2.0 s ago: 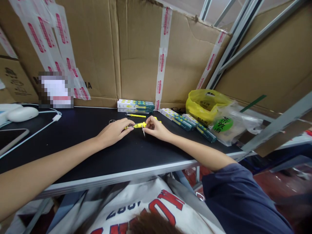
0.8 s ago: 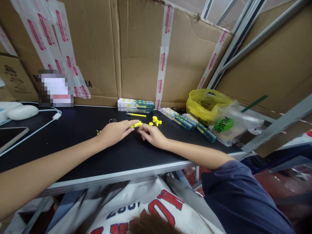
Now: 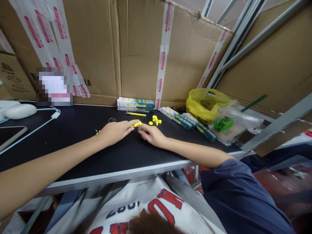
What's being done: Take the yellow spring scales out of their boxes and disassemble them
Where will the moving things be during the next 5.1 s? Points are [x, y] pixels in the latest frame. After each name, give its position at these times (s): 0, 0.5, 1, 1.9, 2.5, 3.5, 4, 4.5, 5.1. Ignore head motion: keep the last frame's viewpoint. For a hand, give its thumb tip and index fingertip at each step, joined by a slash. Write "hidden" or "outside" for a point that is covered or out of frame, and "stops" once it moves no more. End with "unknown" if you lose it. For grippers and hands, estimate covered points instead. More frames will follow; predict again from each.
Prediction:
clear spring scale tube: hidden [128, 121] [131, 126] hidden hidden [132, 129] hidden hidden [131, 126]
metal wire hanging loop: hidden [139, 123] [141, 132] [142, 129] [141, 130] [140, 125] [140, 131] stops
left hand: [133, 128]/[138, 121] [131, 123]/[133, 118] [133, 128]/[135, 124] [137, 126]/[134, 126] [136, 127]/[133, 126] [134, 131]/[133, 128] [135, 127]/[133, 125] [138, 126]/[134, 127] [136, 128]/[132, 129]
right hand: [140, 132]/[140, 134] [142, 128]/[140, 123] [138, 128]/[140, 126] [136, 124]/[138, 124] [137, 124]/[138, 126] [140, 125]/[138, 122] [138, 128]/[138, 124] [137, 124]/[140, 124] [136, 124]/[137, 126]

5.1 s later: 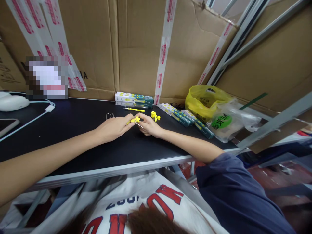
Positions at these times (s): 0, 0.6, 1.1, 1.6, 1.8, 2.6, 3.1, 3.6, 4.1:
left hand: [135, 124]/[131, 124] [133, 123]/[129, 123] [134, 125]/[131, 128] [134, 125]/[129, 128] [134, 122]/[130, 125] [134, 128]/[128, 131] [133, 129]/[128, 130] [133, 127]/[129, 129] [134, 124]/[132, 124]
right hand: [134, 120]/[135, 121] [135, 125]/[139, 126] [136, 129]/[139, 129] [136, 128]/[139, 128] [136, 127]/[139, 128] [136, 125]/[135, 123] [135, 126]/[134, 125] [137, 124]/[136, 123] [134, 126]/[140, 128]

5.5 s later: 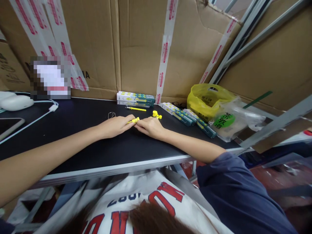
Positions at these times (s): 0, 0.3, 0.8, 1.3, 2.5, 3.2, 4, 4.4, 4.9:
clear spring scale tube: hidden [130, 123] [129, 123] [127, 119] [131, 129] [130, 128] [129, 127] stops
yellow plunger rod with hook and spring: hidden hidden hidden hidden [95, 132] [92, 133] [94, 130] [89, 131] [99, 130]
metal wire hanging loop: hidden [140, 127] [140, 126] [139, 124] [112, 115] [116, 115] stops
yellow scale end cap: [136, 120] [138, 121] [137, 121] [133, 116] [139, 128] [138, 127] [139, 125] [143, 123] [162, 110]
left hand: [135, 123]/[134, 123] [135, 125]/[132, 125] [135, 125]/[131, 126] [132, 120]/[128, 119] [137, 130]/[134, 128] [135, 129]/[133, 127] [135, 129]/[134, 127] [134, 128]/[133, 126] [131, 129]/[131, 126]
right hand: [135, 126]/[140, 128] [139, 121]/[139, 120] [136, 122]/[136, 120] [137, 120]/[138, 120] [116, 113]/[112, 115] [123, 111]/[118, 111] [139, 130]/[139, 123] [144, 124]/[146, 119] [162, 111]/[161, 107]

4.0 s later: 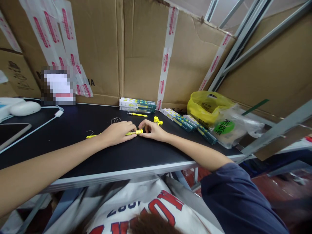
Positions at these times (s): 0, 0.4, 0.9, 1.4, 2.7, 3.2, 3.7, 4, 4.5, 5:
yellow plunger rod with hook and spring: [97, 136] [92, 136] [101, 136] [110, 136] [115, 133] stops
yellow scale end cap: [140, 131] [145, 129] [163, 116] [162, 119] stops
flat yellow indicator strip: hidden hidden hidden [128, 134] [134, 132] [134, 131] [137, 130] [137, 129] [136, 128] [136, 131]
left hand: [136, 135]/[135, 133] [135, 133]/[134, 132] [132, 135]/[132, 131] [118, 138]/[118, 131] [124, 134]/[115, 134] stops
right hand: [140, 136]/[140, 129] [145, 130]/[147, 125] [163, 117]/[161, 113] [161, 119]/[160, 116] [143, 134]/[142, 130] [141, 132]/[142, 131] [143, 130]/[145, 129] [142, 131]/[144, 129] [153, 120]/[155, 118] [156, 125]/[155, 125]

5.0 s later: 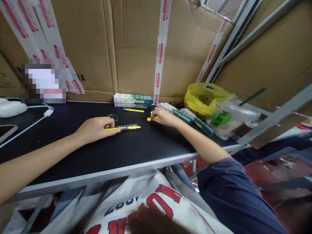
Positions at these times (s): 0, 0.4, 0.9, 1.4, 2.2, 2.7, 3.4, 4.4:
clear spring scale tube: [125, 127] [125, 128] [127, 127] [128, 127] [130, 123] [143, 110] [135, 105] [131, 109]
yellow plunger rod with hook and spring: [111, 129] [111, 130] [118, 129] [120, 129] [117, 127] [118, 126] [121, 128] [121, 128]
flat yellow indicator strip: [133, 127] [134, 128] [138, 126] [140, 126] [142, 120] [140, 114] [142, 129] [142, 129]
left hand: [120, 131]/[110, 131] [120, 131]/[111, 131] [119, 133]/[115, 130] [119, 132]/[117, 131] [119, 133]/[119, 127] [118, 129]/[115, 131] stops
right hand: [154, 120]/[153, 120] [146, 123]/[145, 118] [140, 129]/[139, 124] [141, 128]/[140, 125] [145, 123]/[144, 118] [155, 103]/[154, 103] [137, 106]/[133, 103] [132, 113]/[133, 111]

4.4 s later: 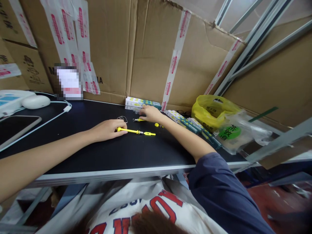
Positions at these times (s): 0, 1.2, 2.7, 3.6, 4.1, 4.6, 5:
clear spring scale tube: [141, 114] [148, 115] stops
flat yellow indicator strip: [150, 134] hidden [143, 127] [140, 131] [145, 133] [147, 132] [148, 131]
left hand: [128, 132]/[125, 133] [127, 133]/[125, 133] [138, 128]/[138, 131] [136, 132]/[136, 133] [135, 132]/[138, 131] [135, 130]/[138, 129] [134, 129]/[136, 129]
right hand: [141, 117]/[141, 115] [146, 132]/[144, 130] [145, 128]/[143, 128] [141, 132]/[145, 135] [142, 130]/[145, 136] [143, 129]/[148, 133] [145, 128]/[150, 132]

